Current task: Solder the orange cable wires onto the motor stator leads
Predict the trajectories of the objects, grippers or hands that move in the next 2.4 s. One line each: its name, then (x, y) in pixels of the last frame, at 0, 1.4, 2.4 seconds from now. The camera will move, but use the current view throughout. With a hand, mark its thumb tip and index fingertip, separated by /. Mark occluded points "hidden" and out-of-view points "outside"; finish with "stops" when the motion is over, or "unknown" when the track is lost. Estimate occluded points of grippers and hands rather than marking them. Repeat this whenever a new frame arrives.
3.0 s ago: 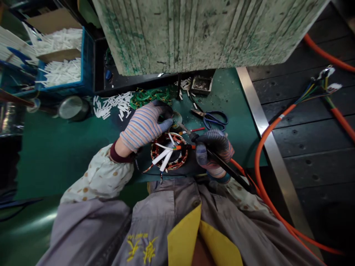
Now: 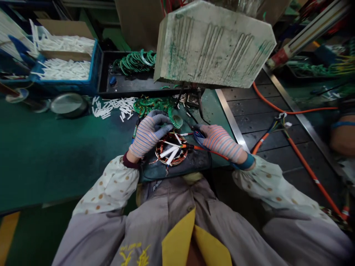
copper-wound stator with orange cable: (171, 149) (171, 149) (178, 156)
blue marker pen: (135, 131) (135, 131) (144, 145)
left hand: (172, 127)/(170, 126) (172, 128)/(167, 128) (147, 143)/(152, 140)
right hand: (195, 137)/(194, 131) (174, 136)/(172, 135) (181, 166)/(165, 164)

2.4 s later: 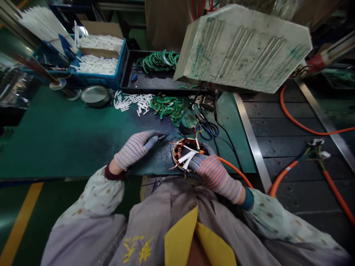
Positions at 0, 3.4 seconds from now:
blue marker pen: (157, 139) (127, 116)
right hand: (189, 165)/(174, 160) (246, 187)/(222, 178)

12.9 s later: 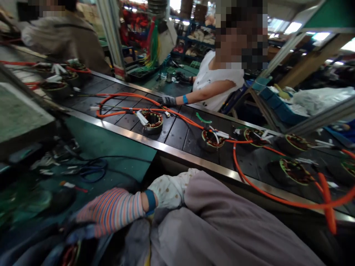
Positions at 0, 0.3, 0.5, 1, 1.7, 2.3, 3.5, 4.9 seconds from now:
copper-wound stator with orange cable: hidden (63, 265) (67, 263) (69, 262) outside outside outside outside
small black snips: hidden (98, 211) (106, 210) (103, 213) (100, 218) (99, 217) (77, 228) (79, 225)

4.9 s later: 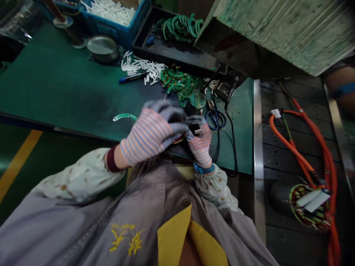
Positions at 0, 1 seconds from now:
copper-wound stator with orange cable: (176, 134) (174, 127)
left hand: (181, 134)/(187, 130) (184, 137)/(174, 128)

